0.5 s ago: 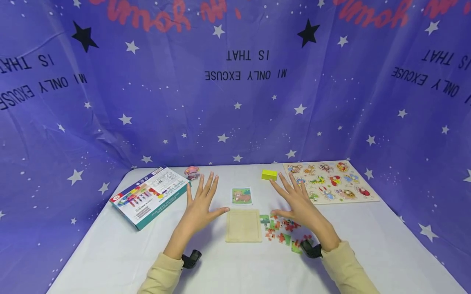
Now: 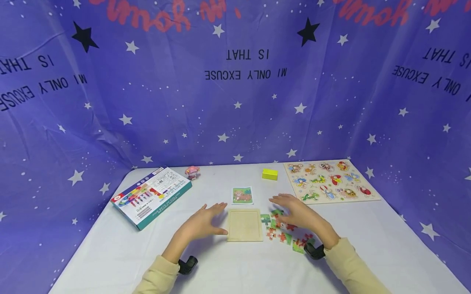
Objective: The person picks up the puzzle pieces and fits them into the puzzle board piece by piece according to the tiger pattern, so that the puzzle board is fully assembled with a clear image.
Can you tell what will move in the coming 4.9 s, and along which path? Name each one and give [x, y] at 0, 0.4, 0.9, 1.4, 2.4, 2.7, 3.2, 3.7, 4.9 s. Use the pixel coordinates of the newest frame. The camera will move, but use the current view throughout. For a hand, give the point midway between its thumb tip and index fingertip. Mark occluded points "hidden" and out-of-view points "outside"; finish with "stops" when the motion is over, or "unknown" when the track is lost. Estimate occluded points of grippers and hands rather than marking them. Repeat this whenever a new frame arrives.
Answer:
green and orange corner puzzle piece: [274, 224] [274, 224] [275, 224] [275, 223] [255, 221] [247, 219] [241, 219] [237, 217] [234, 215]
left hand: [225, 218] [228, 229] stops
right hand: [272, 211] [273, 225] [274, 226] [274, 223] [254, 219] [247, 217] [240, 216] [236, 214] [232, 218]

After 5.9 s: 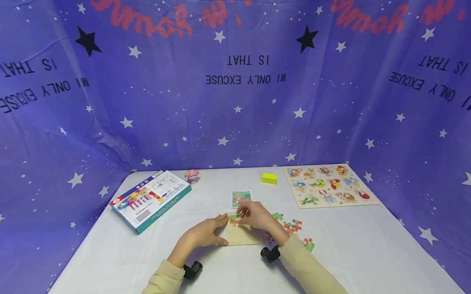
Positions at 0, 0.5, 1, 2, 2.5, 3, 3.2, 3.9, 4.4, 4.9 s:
green and orange edge puzzle piece: [277, 216] hidden hidden [276, 218] [277, 217] [273, 216] [270, 215] [257, 218] [246, 219] [242, 219]
right hand: [236, 220] [245, 214] [257, 214] [276, 219] [277, 218] [275, 215] [271, 214] [258, 216] [248, 216] [242, 216]

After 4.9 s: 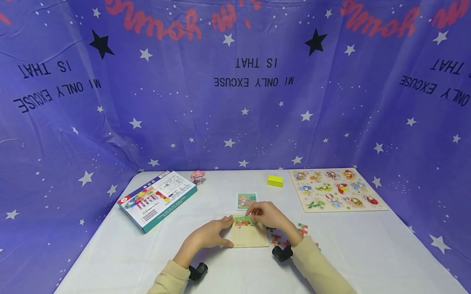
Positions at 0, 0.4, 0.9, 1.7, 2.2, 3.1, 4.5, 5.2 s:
green and teal corner puzzle piece: hidden hidden hidden hidden hidden hidden [270, 219] [260, 217]
right hand: [248, 218] [247, 218] [245, 220] [245, 222] [246, 222] [264, 223] [268, 221] [259, 217]

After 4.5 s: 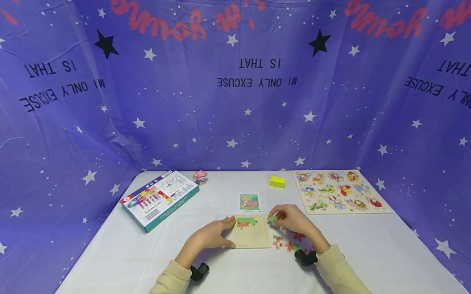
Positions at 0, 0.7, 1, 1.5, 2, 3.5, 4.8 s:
green and teal corner puzzle piece: [272, 220] [262, 218] [259, 219] stops
right hand: [270, 222] [261, 218] [257, 219] [257, 220] [257, 220] [257, 224] [275, 241]

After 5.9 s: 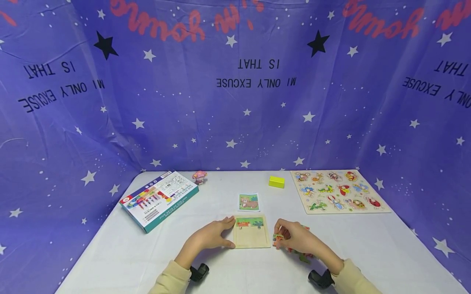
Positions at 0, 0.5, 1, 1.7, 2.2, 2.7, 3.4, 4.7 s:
tiger face puzzle piece: [278, 239] [275, 236] [264, 231] [247, 231] [241, 230] stops
right hand: [275, 241] [271, 237] [259, 231] [245, 231] [239, 230] stops

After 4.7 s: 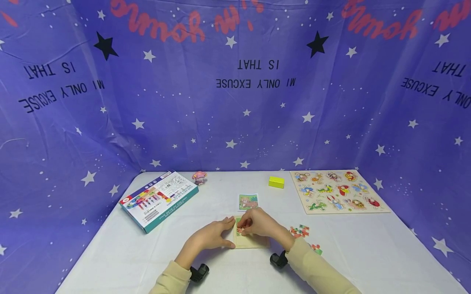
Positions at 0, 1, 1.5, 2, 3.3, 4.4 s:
right hand: [239, 232] [238, 233] [240, 233] [246, 228] [288, 235] [294, 235]

